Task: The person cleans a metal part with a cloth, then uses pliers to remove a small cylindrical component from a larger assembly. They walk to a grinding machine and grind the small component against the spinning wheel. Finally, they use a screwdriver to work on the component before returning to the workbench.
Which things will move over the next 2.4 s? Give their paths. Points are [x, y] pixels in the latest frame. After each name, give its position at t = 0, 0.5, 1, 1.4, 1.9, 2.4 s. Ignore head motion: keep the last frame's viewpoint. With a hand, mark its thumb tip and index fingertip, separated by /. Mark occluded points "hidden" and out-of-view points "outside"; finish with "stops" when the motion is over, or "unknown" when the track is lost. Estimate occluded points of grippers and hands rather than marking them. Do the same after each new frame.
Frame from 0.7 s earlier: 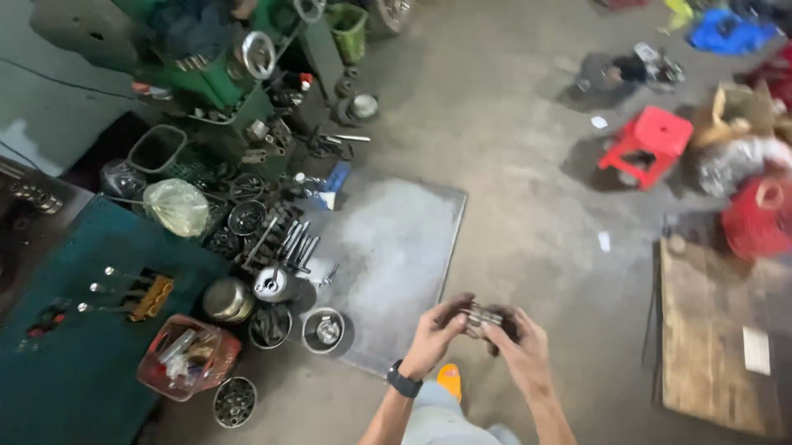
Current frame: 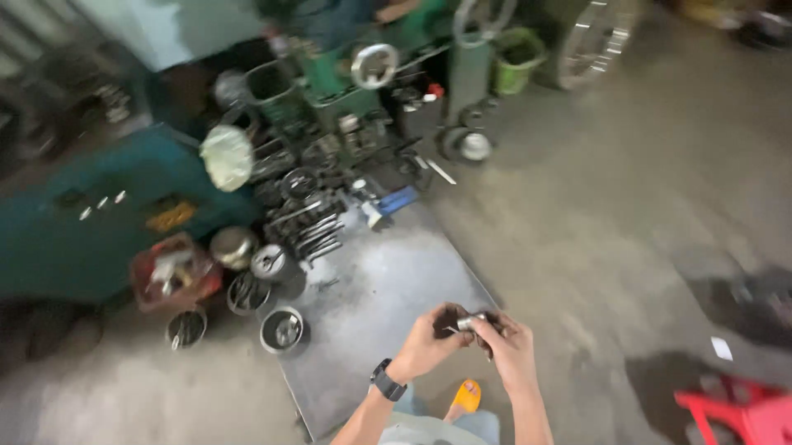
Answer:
small metal cylindrical assembly: [465, 324] [364, 207] [305, 193] [321, 172] [312, 195] [320, 249]
dark blue-green cloth: [332, 20] [332, 20] [332, 20] [332, 20] outside hidden
small dark metal piece: [490, 324] [421, 188] [380, 70] [352, 20] hidden hidden
left hand: [463, 337]/[465, 319] [365, 215]/[363, 203] [305, 191]/[303, 190] [324, 171]/[319, 175] [314, 193]/[310, 196] [322, 247]/[317, 245]
right hand: [476, 323]/[473, 319] [420, 186]/[416, 181] [378, 69]/[379, 72] [348, 29]/[345, 18] outside unknown

